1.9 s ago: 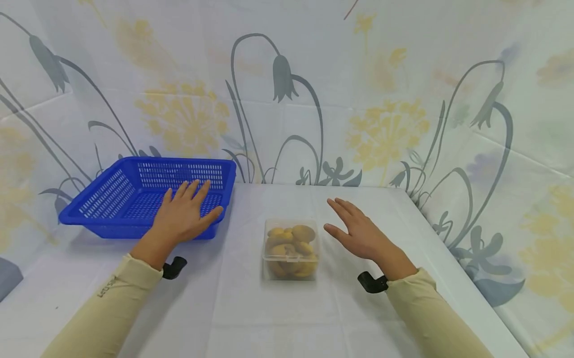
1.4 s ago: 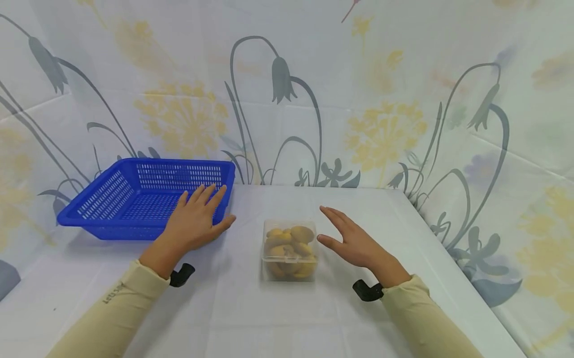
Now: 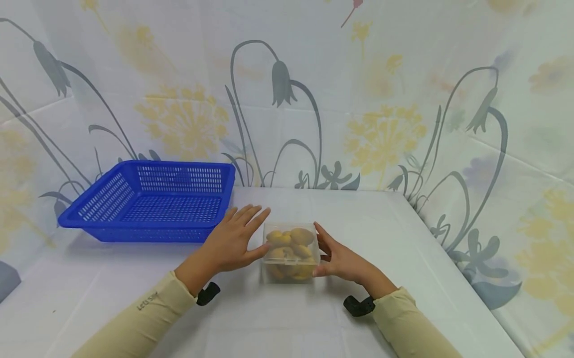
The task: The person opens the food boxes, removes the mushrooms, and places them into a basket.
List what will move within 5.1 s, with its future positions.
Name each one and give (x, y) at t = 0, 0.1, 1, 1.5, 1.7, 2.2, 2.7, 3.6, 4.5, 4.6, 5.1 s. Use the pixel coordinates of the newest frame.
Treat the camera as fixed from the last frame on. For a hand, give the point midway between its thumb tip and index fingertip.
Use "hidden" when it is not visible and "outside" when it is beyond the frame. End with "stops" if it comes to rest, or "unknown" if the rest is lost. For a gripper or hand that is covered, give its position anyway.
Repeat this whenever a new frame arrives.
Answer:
clear plastic food box with hinged lid: (291, 255) (290, 254) (292, 254) (291, 251) (289, 251) (281, 247) (276, 245) stops
left hand: (273, 227) (276, 229) (296, 250) (297, 256) (295, 255) (287, 247) (282, 247) (281, 246) (284, 227) (283, 224) (279, 206)
right hand: (314, 244) (314, 244) (306, 244) (300, 242) (298, 241) (289, 235) stops

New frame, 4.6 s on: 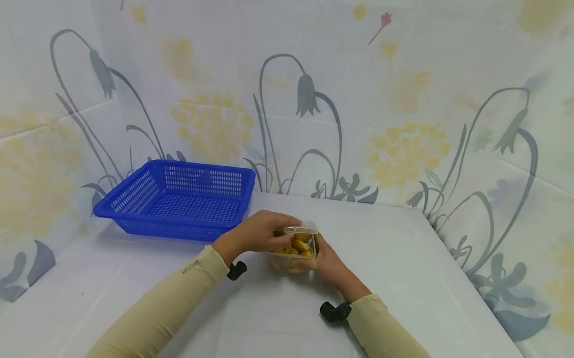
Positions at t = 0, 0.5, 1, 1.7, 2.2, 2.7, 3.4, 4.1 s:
left hand: (300, 230) (297, 213) (290, 191) (283, 197) (284, 209) (282, 213) (278, 211) (274, 199)

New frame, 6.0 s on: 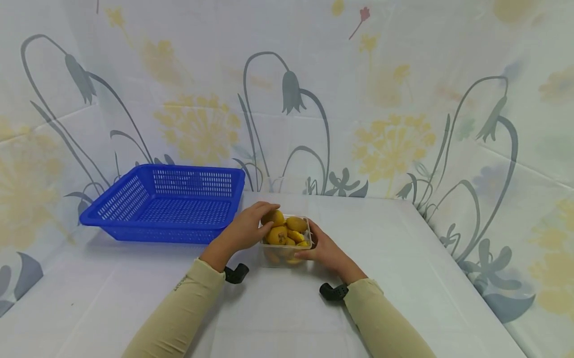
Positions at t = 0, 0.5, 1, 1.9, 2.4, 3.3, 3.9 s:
yellow-brown mushroom: (274, 218) (274, 218) (271, 211) (245, 193) (226, 188) (211, 199) (209, 206)
left hand: (279, 216) (279, 216) (275, 209) (248, 190) (229, 183) (214, 194) (214, 202)

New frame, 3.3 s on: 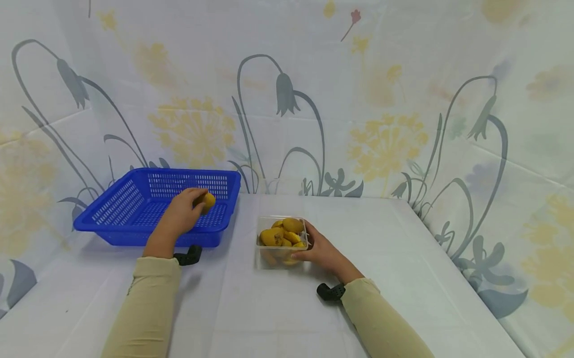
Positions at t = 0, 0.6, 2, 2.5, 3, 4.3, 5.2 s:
yellow-brown mushroom: (206, 202) (205, 209) hidden hidden (202, 226) stops
left hand: (209, 197) (210, 205) (233, 203) (255, 212) (272, 223) (281, 236) (277, 227)

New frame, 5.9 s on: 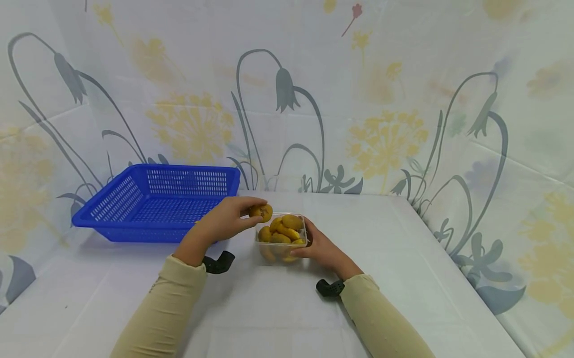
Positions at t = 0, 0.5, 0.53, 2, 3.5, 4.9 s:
yellow-brown mushroom with dark spot: (261, 212) (246, 203) (245, 203) (202, 200) (198, 218) hidden
left hand: (269, 212) (253, 202) (252, 202) (212, 198) (207, 212) (231, 200)

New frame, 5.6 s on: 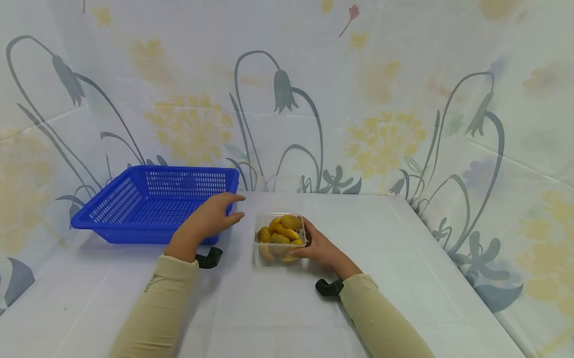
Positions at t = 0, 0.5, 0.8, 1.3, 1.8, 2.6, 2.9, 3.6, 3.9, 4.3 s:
left hand: (247, 207) (267, 217) (276, 221) (292, 221) (298, 223) (301, 224) (300, 224) (301, 221) (300, 218) (296, 213)

